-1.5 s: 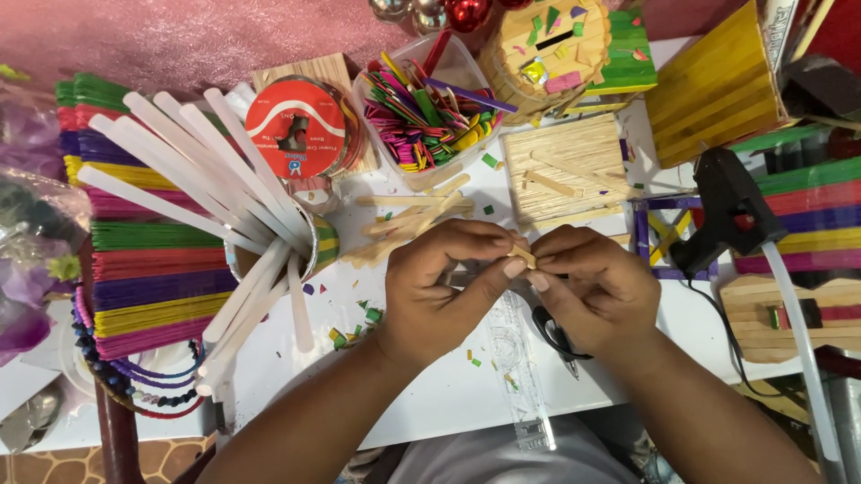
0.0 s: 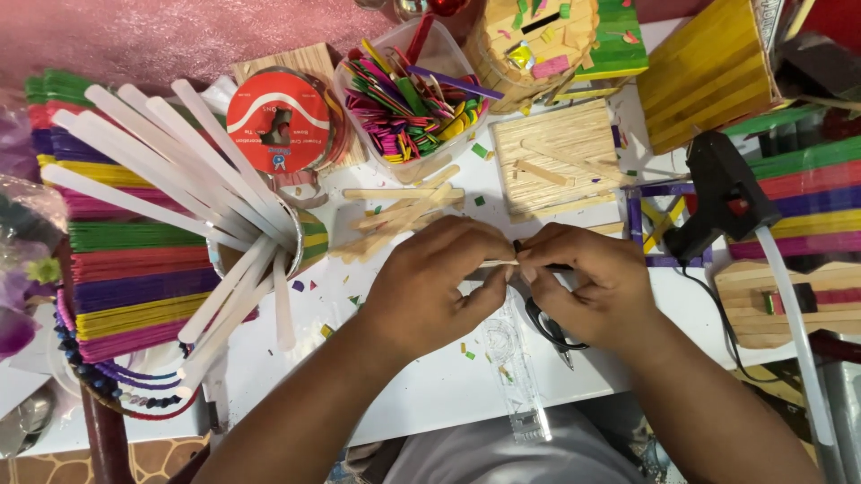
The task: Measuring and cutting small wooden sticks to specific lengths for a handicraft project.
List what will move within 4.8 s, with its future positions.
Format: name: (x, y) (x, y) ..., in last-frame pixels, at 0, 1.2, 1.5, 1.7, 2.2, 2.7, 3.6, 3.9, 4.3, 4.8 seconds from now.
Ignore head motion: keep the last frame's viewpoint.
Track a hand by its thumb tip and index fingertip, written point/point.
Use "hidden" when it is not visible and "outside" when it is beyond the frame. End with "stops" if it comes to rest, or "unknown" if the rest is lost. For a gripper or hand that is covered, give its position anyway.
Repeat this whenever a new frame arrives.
short plain wooden stick piece: (502, 262) (469, 225) (435, 212) (464, 218) (507, 247) (509, 255) stops
black-handled scissors: (540, 316) (530, 283) (546, 280) (600, 275) (558, 284) (550, 284) stops
left hand: (506, 266)/(518, 262) (455, 241)/(459, 221) (427, 235)/(425, 200) (453, 241)/(453, 211) (493, 266)/(498, 242) (497, 268)/(507, 249) stops
right hand: (529, 266)/(520, 266) (549, 325)/(547, 267) (588, 341)/(574, 286) (598, 358)/(598, 283) (569, 369)/(548, 289) (568, 365)/(539, 290) (558, 362)/(535, 294) (562, 363)/(535, 290) (555, 353)/(546, 290) (565, 366)/(542, 296)

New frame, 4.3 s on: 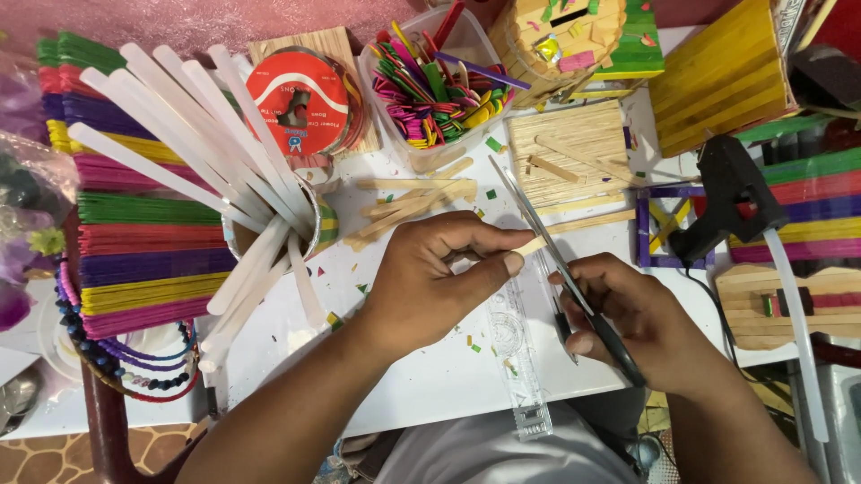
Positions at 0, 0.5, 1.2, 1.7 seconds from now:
short plain wooden stick piece: (530, 247) (533, 249) (527, 237) (528, 228)
black-handled scissors: (564, 272) (568, 276) (519, 284) (515, 290)
left hand: (517, 258)/(529, 238) (522, 260)/(534, 242) (512, 249)/(517, 228) (511, 243)/(511, 227)
right hand: (565, 344)/(557, 283) (580, 356)/(555, 288) (540, 324)/(527, 277) (547, 250)/(540, 192)

